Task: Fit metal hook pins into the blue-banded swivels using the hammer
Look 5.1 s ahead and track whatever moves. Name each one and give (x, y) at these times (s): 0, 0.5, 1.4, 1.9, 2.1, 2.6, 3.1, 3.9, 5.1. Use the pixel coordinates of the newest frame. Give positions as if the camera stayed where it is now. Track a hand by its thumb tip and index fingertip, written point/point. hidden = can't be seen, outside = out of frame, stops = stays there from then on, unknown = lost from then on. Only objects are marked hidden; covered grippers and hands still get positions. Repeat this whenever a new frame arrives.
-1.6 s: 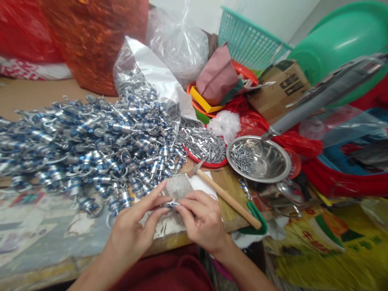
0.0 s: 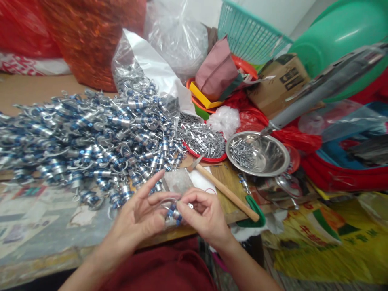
wooden-handled hammer: (221, 188) (221, 188) (221, 188) (221, 188) (221, 188) (221, 188) (223, 194) (218, 185) (229, 190)
blue-banded metal swivel: (174, 213) (173, 210) (174, 208) (173, 207) (172, 207) (172, 209) (173, 209) (175, 210) (184, 197)
left hand: (172, 209)/(162, 174) (172, 207)/(155, 175) (172, 206)/(161, 171) (172, 202)/(160, 175) (172, 203)/(161, 177) (172, 204)/(161, 177) (173, 204)/(161, 176) (174, 204)/(172, 193) (179, 196)/(181, 197)
right hand: (178, 206)/(179, 211) (188, 199)/(183, 193) (186, 218)/(176, 218) (186, 197)/(178, 196) (180, 202)/(171, 200) (201, 198)/(190, 181) (223, 203)/(219, 182) (213, 183)/(210, 171) (204, 143)/(202, 143)

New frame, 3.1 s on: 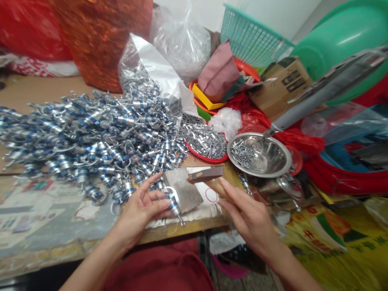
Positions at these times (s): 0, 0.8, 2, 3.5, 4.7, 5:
wooden-handled hammer: (223, 192) (219, 184) (229, 188) stops
blue-banded metal swivel: (174, 206) (175, 207) (185, 194) (184, 197) (182, 199) (181, 199)
left hand: (173, 200)/(163, 174) (175, 200)/(173, 191) (180, 193)/(182, 194) (182, 194)/(183, 192) (187, 199)/(166, 167) (185, 201)/(160, 167)
right hand: (224, 201)/(219, 181) (214, 182)/(211, 171) (206, 143)/(203, 144) (193, 202)/(183, 199) (206, 144)/(201, 142) (198, 154)/(195, 151)

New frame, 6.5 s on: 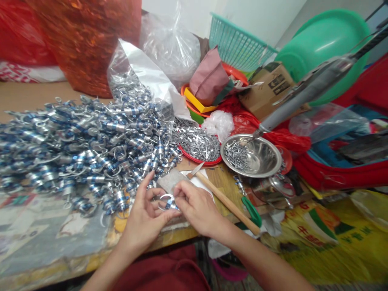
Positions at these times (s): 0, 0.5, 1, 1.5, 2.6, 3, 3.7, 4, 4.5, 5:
wooden-handled hammer: (222, 197) (216, 190) (218, 205) (220, 192) (226, 200) stops
left hand: (178, 209)/(153, 173) (179, 208)/(154, 172) (180, 208)/(153, 171) (180, 207)/(161, 174) (174, 202)/(173, 185) (172, 204)/(176, 194) (172, 198)/(174, 199) (174, 199)/(176, 201) (176, 203)/(165, 182) (173, 202)/(160, 184)
right hand: (180, 198)/(174, 199) (212, 190)/(213, 182) (227, 216)/(209, 198) (217, 198)/(213, 183) (182, 194)/(182, 174) (180, 204)/(186, 177) (192, 217)/(179, 210) (193, 211)/(178, 207) (192, 159)/(185, 159) (196, 148)/(192, 147)

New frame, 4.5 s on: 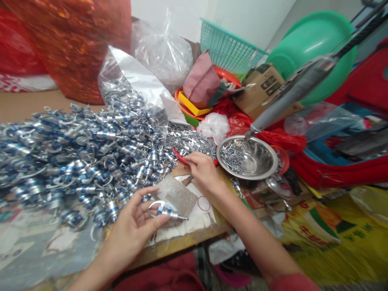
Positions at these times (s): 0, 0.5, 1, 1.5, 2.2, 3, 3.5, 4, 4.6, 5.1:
wooden-handled hammer: (217, 206) (217, 206) (217, 206) (217, 206) (210, 199) (209, 200) (206, 194) (224, 206) stops
blue-banded metal swivel: hidden hidden hidden hidden hidden hidden hidden (46, 205) (169, 195) (175, 203)
left hand: (169, 212)/(159, 190) (166, 211)/(154, 193) (169, 215)/(152, 204) (168, 215)/(151, 204) (169, 216)/(151, 204) (153, 214)/(139, 195) unknown
right hand: (187, 164)/(180, 164) (192, 152)/(188, 151) (170, 202)/(169, 206) (173, 215)/(166, 217) (207, 200)/(206, 192) (211, 205)/(206, 187) (207, 175)/(203, 170) (188, 150)/(187, 151) (178, 190)/(166, 189) (185, 193)/(172, 192)

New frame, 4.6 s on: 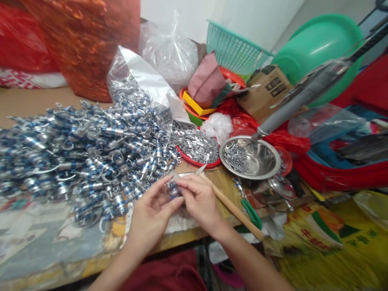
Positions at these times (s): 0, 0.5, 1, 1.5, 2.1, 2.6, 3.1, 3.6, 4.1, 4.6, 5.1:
wooden-handled hammer: (227, 202) (227, 202) (227, 202) (227, 202) (227, 202) (227, 202) (227, 202) (227, 202) (227, 202) (227, 202) (219, 195)
blue-banded metal swivel: (173, 189) (179, 197) (175, 200) (178, 200) (176, 205) (177, 214) (177, 214) (176, 211) stops
left hand: (182, 197)/(173, 177) (185, 202)/(182, 190) (174, 202)/(168, 185) (172, 202)/(176, 202) (172, 205)/(176, 212) (172, 211)/(178, 213) (176, 206)/(176, 197) (177, 206)/(166, 182) (175, 205)/(161, 179) stops
right hand: (182, 185)/(171, 183) (189, 188)/(177, 186) (186, 196)/(175, 194) (181, 205)/(179, 194) (190, 215)/(179, 215) (189, 225)/(178, 222) (182, 223)/(177, 217) (199, 155)/(196, 155) (199, 150)/(194, 148) (180, 197)/(178, 200) (199, 184)/(195, 178)

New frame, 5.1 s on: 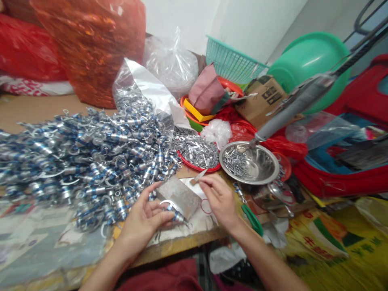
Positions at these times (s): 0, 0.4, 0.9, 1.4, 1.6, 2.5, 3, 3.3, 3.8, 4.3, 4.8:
wooden-handled hammer: (219, 199) (220, 199) (210, 217) (234, 208) stops
blue-banded metal swivel: (176, 214) (176, 214) (176, 214) (183, 208) (183, 210) (180, 207) (184, 209) (178, 209) (179, 216) stops
left hand: (177, 211)/(161, 184) (176, 210)/(160, 183) (177, 209)/(158, 183) (178, 209)/(178, 209) (178, 207)/(181, 206) (179, 209)/(184, 206) (178, 205)/(181, 209) (180, 211)/(172, 191) (178, 210)/(166, 190) (175, 209)/(161, 192) (175, 209)/(161, 191)
right hand: (199, 188)/(196, 183) (217, 203)/(212, 188) (216, 222)/(203, 204) (202, 166)/(196, 166) (191, 160)/(187, 159) (185, 208)/(180, 207) (194, 219)/(181, 218) (184, 218)/(178, 212) (191, 158)/(191, 151) (195, 159)/(190, 154) (183, 205)/(181, 207)

